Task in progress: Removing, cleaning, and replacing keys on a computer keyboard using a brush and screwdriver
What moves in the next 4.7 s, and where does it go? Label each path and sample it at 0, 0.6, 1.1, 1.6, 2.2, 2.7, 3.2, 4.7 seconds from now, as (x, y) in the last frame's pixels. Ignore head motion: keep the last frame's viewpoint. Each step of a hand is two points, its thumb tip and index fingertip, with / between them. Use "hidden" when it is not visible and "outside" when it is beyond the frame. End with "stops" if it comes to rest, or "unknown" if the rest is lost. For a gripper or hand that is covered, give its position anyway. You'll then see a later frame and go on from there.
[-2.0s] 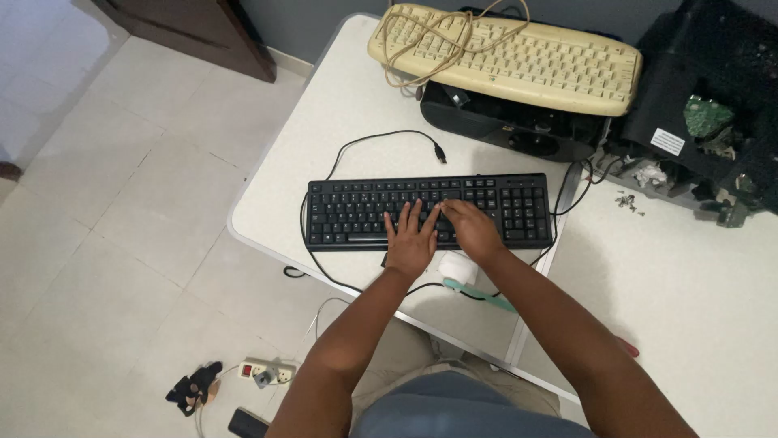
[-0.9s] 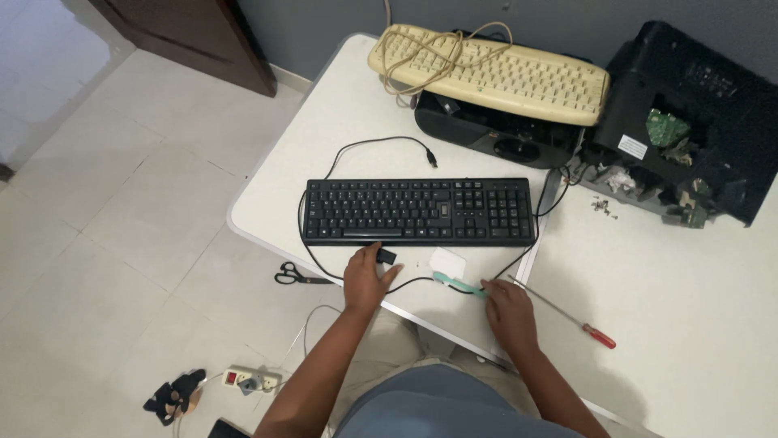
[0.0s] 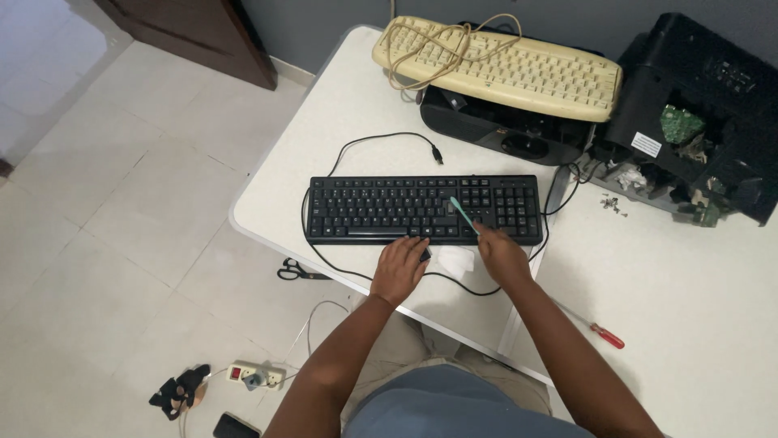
teal toothbrush: (472, 224) (473, 221) (476, 227) (485, 201) (485, 202) (487, 210) (480, 203) (485, 210)
right hand: (481, 241)/(476, 227) (484, 232)/(476, 217) (487, 239)/(482, 226) (502, 204)/(487, 192) (501, 200)/(488, 194) (502, 207)/(489, 203) (492, 198)/(482, 197) (498, 205)/(487, 204)

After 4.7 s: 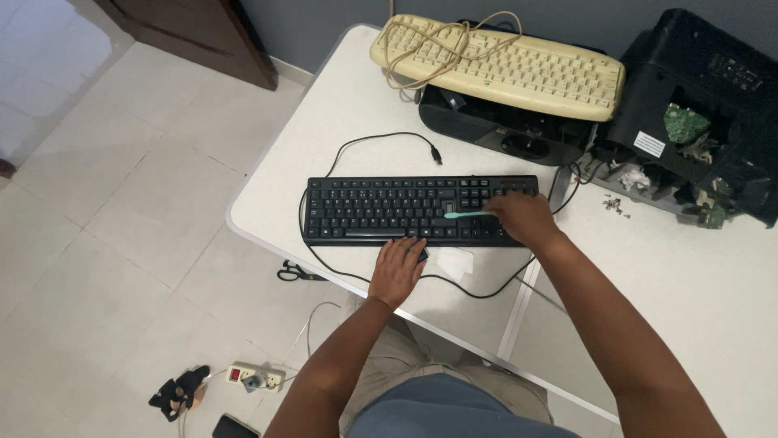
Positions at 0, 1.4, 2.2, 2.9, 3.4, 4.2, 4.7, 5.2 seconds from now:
teal toothbrush: (483, 213) (479, 208) (483, 222) (508, 267) (471, 280) (470, 282) (488, 279) (492, 275)
black keycap: (423, 254) (424, 255) (422, 256) (422, 224) (433, 243) (434, 242) (430, 251) (425, 240)
left hand: (425, 261)/(425, 240) (426, 262)/(425, 240) (425, 262)/(425, 241) (413, 231)/(413, 208) (415, 253)/(435, 226) (428, 266)/(434, 230) (415, 245)/(441, 233) (406, 235)/(429, 223)
right hand: (496, 208)/(485, 206) (491, 205)/(481, 201) (501, 226)/(489, 218) (510, 295)/(509, 269) (488, 306)/(480, 277) (491, 309)/(480, 281) (510, 304)/(499, 279) (516, 302)/(505, 275)

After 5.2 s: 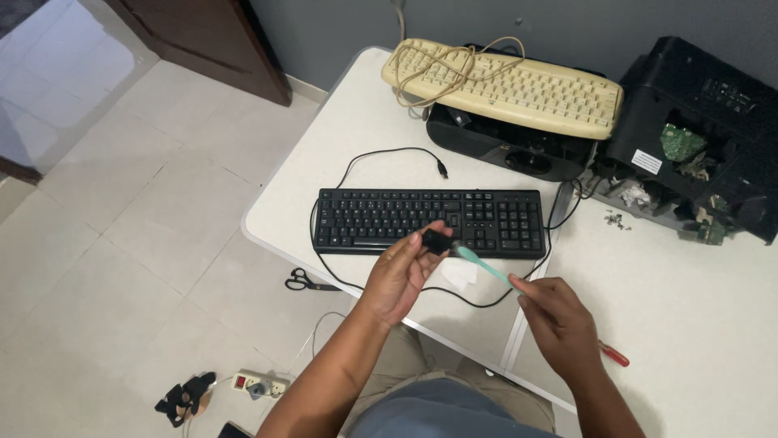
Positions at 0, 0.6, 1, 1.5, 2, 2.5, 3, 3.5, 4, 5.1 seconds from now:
teal toothbrush: (500, 276) (493, 268) (491, 270) (485, 266) (503, 266) (505, 264) (491, 265) (485, 274) (509, 264) (503, 265)
left hand: (419, 236)/(440, 225) (425, 235)/(446, 220) (422, 233)/(437, 221) (421, 234)/(425, 221) (421, 236)/(433, 224) (428, 242)/(440, 227) (430, 242)/(434, 225) (430, 243)/(435, 227) (420, 239)/(432, 222) (434, 241)/(439, 213)
right hand: (523, 303)/(513, 277) (514, 294)/(507, 268) (508, 295)/(499, 268) (509, 290)/(498, 266) (528, 290)/(517, 267) (529, 288)/(518, 267) (507, 293)/(501, 265) (503, 298)/(496, 272) (528, 286)/(522, 263) (519, 289)/(514, 265)

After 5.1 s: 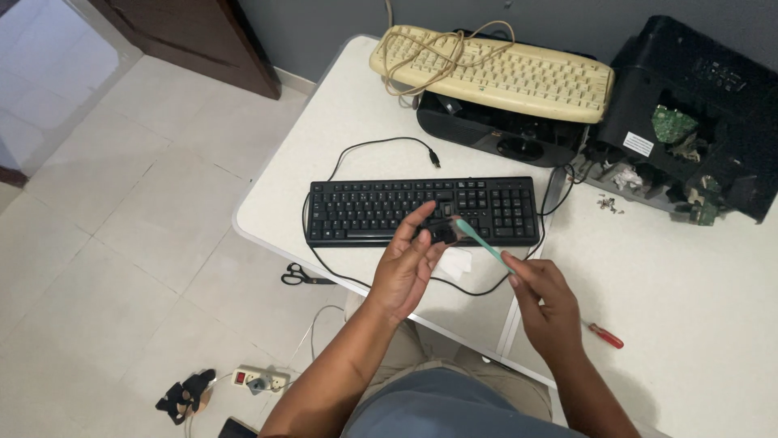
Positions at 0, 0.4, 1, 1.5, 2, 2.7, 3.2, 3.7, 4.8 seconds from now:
teal toothbrush: (496, 253) (490, 257) (494, 259) (480, 261) (489, 259) (485, 266) (466, 272) (493, 256) (483, 262)
black keycap: (441, 230) (444, 236) (437, 226) (444, 235) (442, 237) (442, 228) (430, 223) (431, 229) (426, 221)
left hand: (426, 231)/(431, 203) (436, 242)/(434, 202) (429, 233)/(427, 196) (427, 233)/(436, 207) (429, 238)/(439, 219) (433, 249)/(435, 223) (424, 238)/(425, 214) (412, 233)/(428, 215) (412, 223)/(421, 204)
right hand: (513, 277)/(507, 253) (514, 283)/(504, 257) (516, 284)/(509, 258) (511, 271)/(492, 258) (522, 269)/(504, 259) (510, 287)/(498, 263) (481, 298)/(470, 274) (519, 278)/(510, 259) (503, 279)/(493, 258)

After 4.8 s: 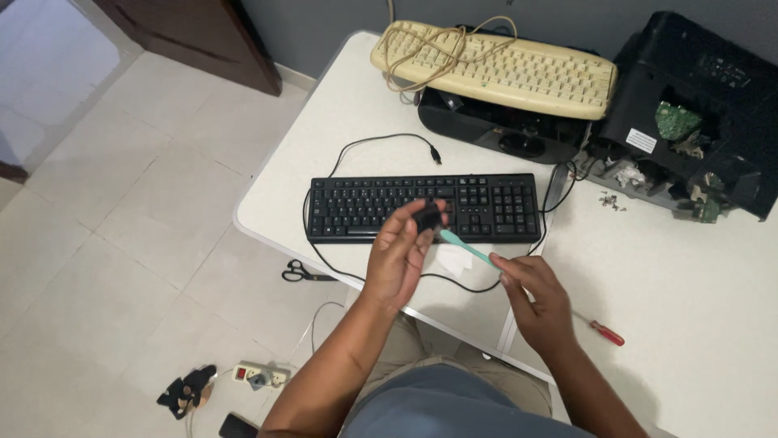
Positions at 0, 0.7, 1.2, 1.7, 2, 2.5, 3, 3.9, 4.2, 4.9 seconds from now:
teal toothbrush: (484, 259) (473, 292) stops
black keycap: (427, 218) (445, 243) (452, 253) (470, 216) (452, 199) (450, 203) stops
left hand: (413, 219)/(422, 200) (451, 259)/(448, 213) (457, 268)/(464, 229) (436, 257)/(431, 229) stops
right hand: (503, 276)/(494, 255) (473, 279)/(469, 263) (455, 262)/(457, 245) (472, 222)/(473, 203) (453, 204)/(452, 189) (451, 205)/(450, 192) (455, 207)/(453, 192) (449, 213)/(445, 199) (449, 213)/(446, 200) (448, 232)/(449, 204)

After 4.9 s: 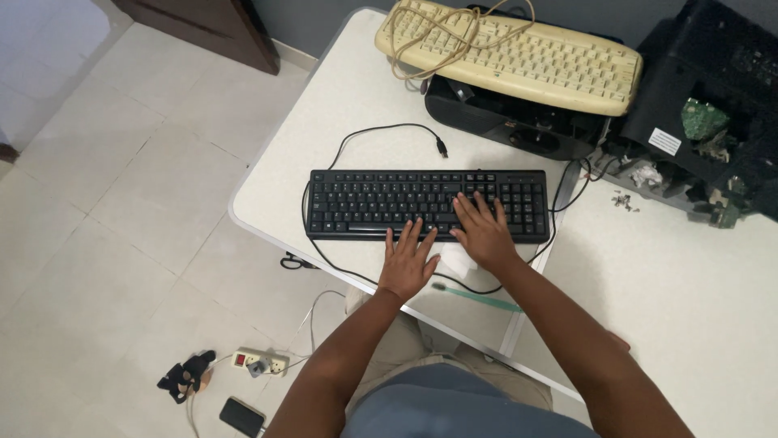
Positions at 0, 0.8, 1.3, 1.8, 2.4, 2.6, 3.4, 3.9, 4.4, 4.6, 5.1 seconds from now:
left hand: (440, 256)/(436, 229) (441, 256)/(437, 229) (441, 255)/(437, 229) (440, 256)/(437, 229) (440, 256)/(437, 230) (439, 257)/(436, 230) (439, 257)/(436, 230) (439, 256)/(436, 230) (440, 256)/(436, 229) (438, 250)/(436, 227) (450, 223)/(454, 203)
right hand: (451, 230)/(453, 201) (453, 210)/(451, 195) (457, 206)/(454, 199) (469, 193)/(469, 188) (455, 210)/(456, 207) (455, 211)/(456, 208) (454, 211)/(452, 198) (453, 210)/(451, 197) (453, 212)/(452, 200) (466, 210)/(458, 195) (469, 220)/(457, 203)

